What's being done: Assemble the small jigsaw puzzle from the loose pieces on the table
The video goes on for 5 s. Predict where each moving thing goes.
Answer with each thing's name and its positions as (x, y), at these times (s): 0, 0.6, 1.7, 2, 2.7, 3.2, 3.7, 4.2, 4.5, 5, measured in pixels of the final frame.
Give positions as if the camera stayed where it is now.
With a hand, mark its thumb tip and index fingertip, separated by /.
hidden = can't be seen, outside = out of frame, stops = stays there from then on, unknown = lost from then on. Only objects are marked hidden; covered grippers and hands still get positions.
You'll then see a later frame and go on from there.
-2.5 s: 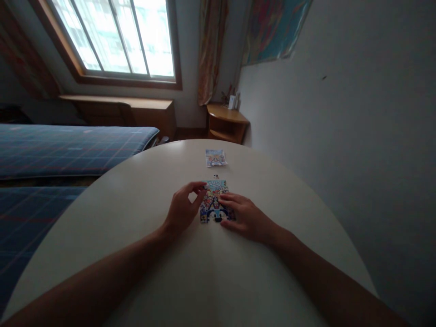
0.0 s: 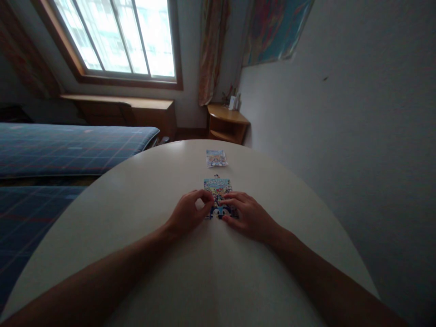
small jigsaw piece: (213, 202) (218, 208) (218, 211) (216, 213) hidden hidden hidden hidden hidden hidden
left hand: (211, 202)/(212, 203) (215, 209)/(217, 210) (215, 214)/(219, 210) (213, 215)/(218, 211) (213, 217)/(216, 216) (213, 219)/(217, 218) stops
right hand: (224, 217)/(220, 204) (223, 216)/(220, 208) (223, 215)/(220, 210) (226, 213)/(223, 213) stops

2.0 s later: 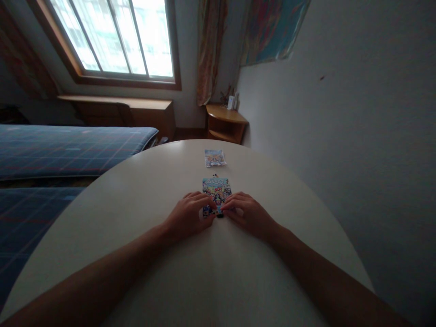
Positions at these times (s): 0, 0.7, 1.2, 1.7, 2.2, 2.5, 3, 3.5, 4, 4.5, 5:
right hand: (224, 212)/(222, 212) (226, 212)/(223, 211) (226, 213)/(223, 212) (226, 214)/(223, 212) (226, 213)/(222, 212) (226, 213)/(222, 212) (226, 213)/(222, 213) (225, 215)/(222, 214) (224, 216)/(222, 216) (215, 175)/(218, 176) (211, 172)/(214, 170)

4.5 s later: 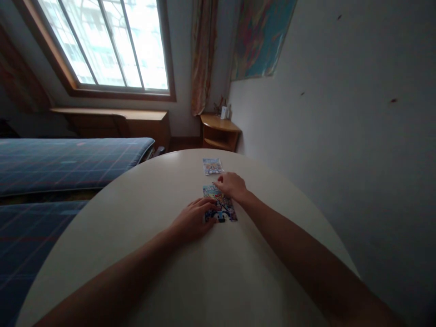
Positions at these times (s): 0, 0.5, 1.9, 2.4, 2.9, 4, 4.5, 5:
small jigsaw piece: (215, 183) (212, 182) (220, 207) (220, 209) stops
left hand: (214, 220)/(219, 211) (215, 219)/(219, 211) (217, 209)/(217, 206) (218, 210)/(218, 210) (217, 212)/(217, 209) (218, 215)/(218, 210) (216, 212)/(218, 206) (214, 212)/(216, 211)
right hand: (215, 183)/(218, 183) (211, 180)/(213, 177) (221, 211)/(220, 204) (222, 211)/(221, 210) (224, 212)/(222, 206) (221, 213)/(222, 211) (222, 213)/(222, 207) (222, 213)/(222, 211)

